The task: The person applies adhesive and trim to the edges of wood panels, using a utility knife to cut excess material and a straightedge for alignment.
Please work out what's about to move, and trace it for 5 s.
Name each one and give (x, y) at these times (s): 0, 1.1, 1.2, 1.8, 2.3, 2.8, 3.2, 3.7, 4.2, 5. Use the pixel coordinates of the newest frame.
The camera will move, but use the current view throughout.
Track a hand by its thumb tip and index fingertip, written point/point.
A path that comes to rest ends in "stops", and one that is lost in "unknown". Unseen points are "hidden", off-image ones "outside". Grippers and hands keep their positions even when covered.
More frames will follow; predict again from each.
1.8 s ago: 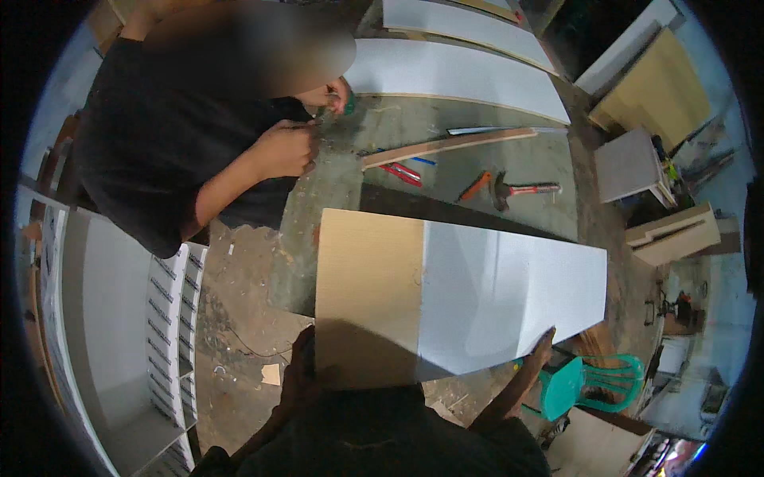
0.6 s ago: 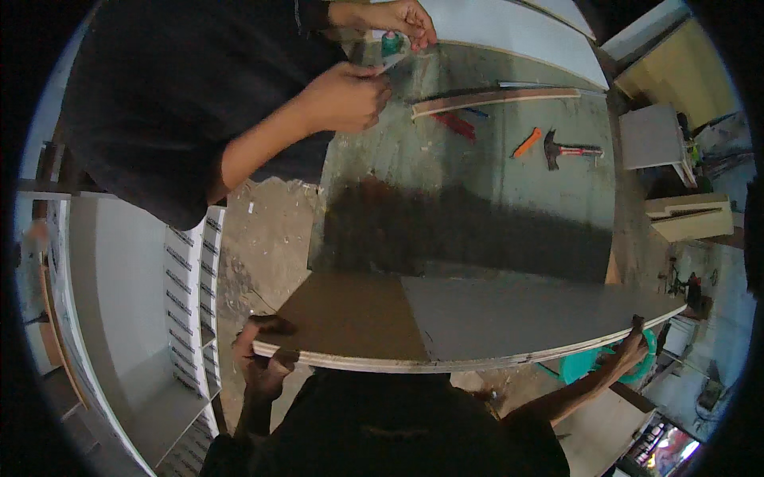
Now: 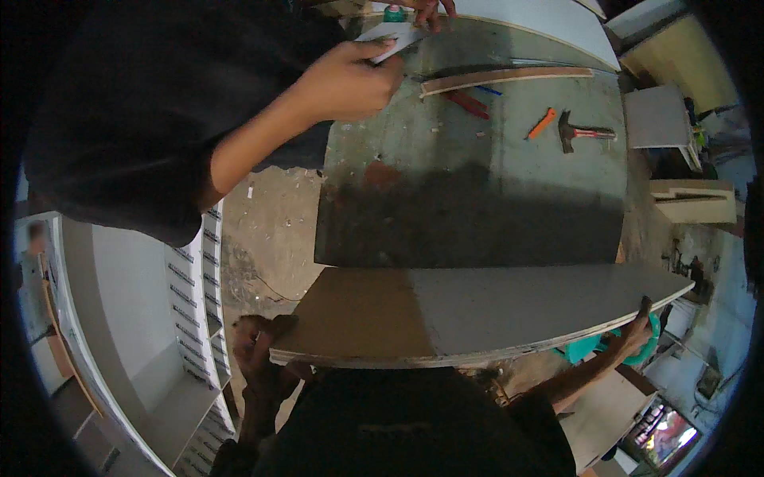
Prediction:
white and tan plywood panel: (472, 315) (483, 312) (486, 301) (478, 305) (499, 300) (513, 293) (504, 302) (506, 301) (525, 328) (487, 302)
left hand: (307, 365)/(284, 325) (289, 330)/(304, 326) (295, 314)/(304, 306) (296, 310)/(305, 306) (292, 291)/(290, 280) (282, 276)/(313, 267) (311, 304)/(326, 275) (317, 273)/(316, 247) (337, 274)/(346, 251) (325, 301)/(351, 285)
right hand: (645, 298)/(642, 302) (650, 296)/(642, 288) (652, 294)/(643, 286) (647, 293)/(638, 289) (646, 295)/(641, 295) (639, 312)/(623, 296) (484, 306)/(482, 304) (442, 321)/(469, 315) (411, 307)/(437, 307) (440, 286)/(483, 288)

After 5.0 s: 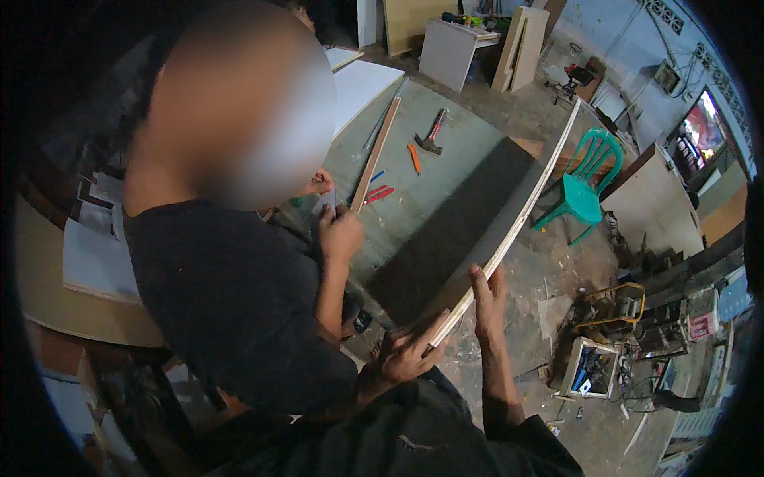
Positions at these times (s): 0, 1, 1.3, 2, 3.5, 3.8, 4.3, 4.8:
white and tan plywood panel: (495, 244) (505, 232) (504, 228) (506, 231) (504, 230) (503, 224) (505, 221) (505, 213)
left hand: (443, 340)/(444, 312) (416, 345)/(416, 312) (404, 344)/(409, 309) (336, 140)/(316, 133) (352, 215)/(350, 213) (433, 289)/(438, 288) (445, 305)/(451, 304) (369, 212)/(349, 187)
right hand: (473, 267)/(490, 249) (464, 274)/(505, 245) (464, 275)/(503, 246) (462, 271)/(500, 245) (471, 273)/(507, 246) stops

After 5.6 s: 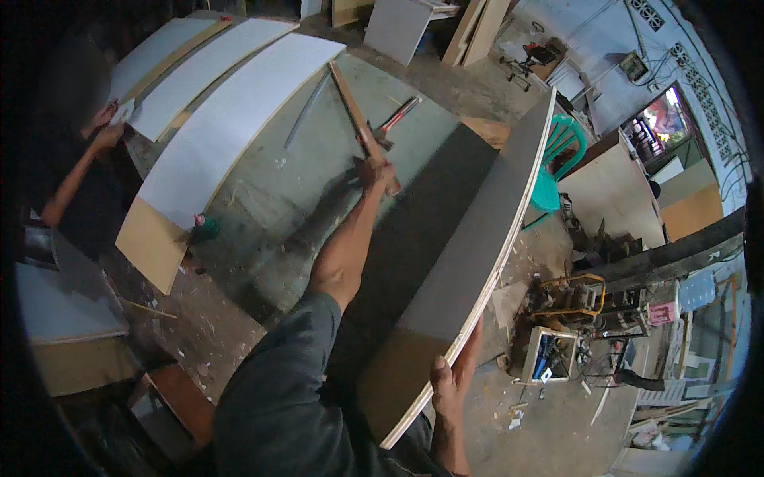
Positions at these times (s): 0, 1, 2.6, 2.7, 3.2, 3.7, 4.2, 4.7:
white and tan plywood panel: (468, 268) (491, 277) (475, 270) (477, 272) (475, 268) (481, 266) (475, 284) (458, 301)
dark sanding block: hidden hidden (281, 297) (275, 286) (274, 283) (275, 285) (271, 283) (267, 279)
left hand: (394, 166)/(388, 166) (337, 324)/(335, 304) (294, 298)/(299, 290) (297, 294)/(301, 287) (297, 290)/(299, 283) (299, 290)/(301, 285) (293, 293)/(295, 284) (281, 284)/(285, 278)
right hand: (439, 360)/(482, 316) (441, 335)/(478, 295) (475, 349)/(507, 320) (474, 348)/(505, 319) (477, 348)/(506, 319) (506, 340)/(514, 323) (461, 352)/(499, 327) (463, 346)/(481, 316)

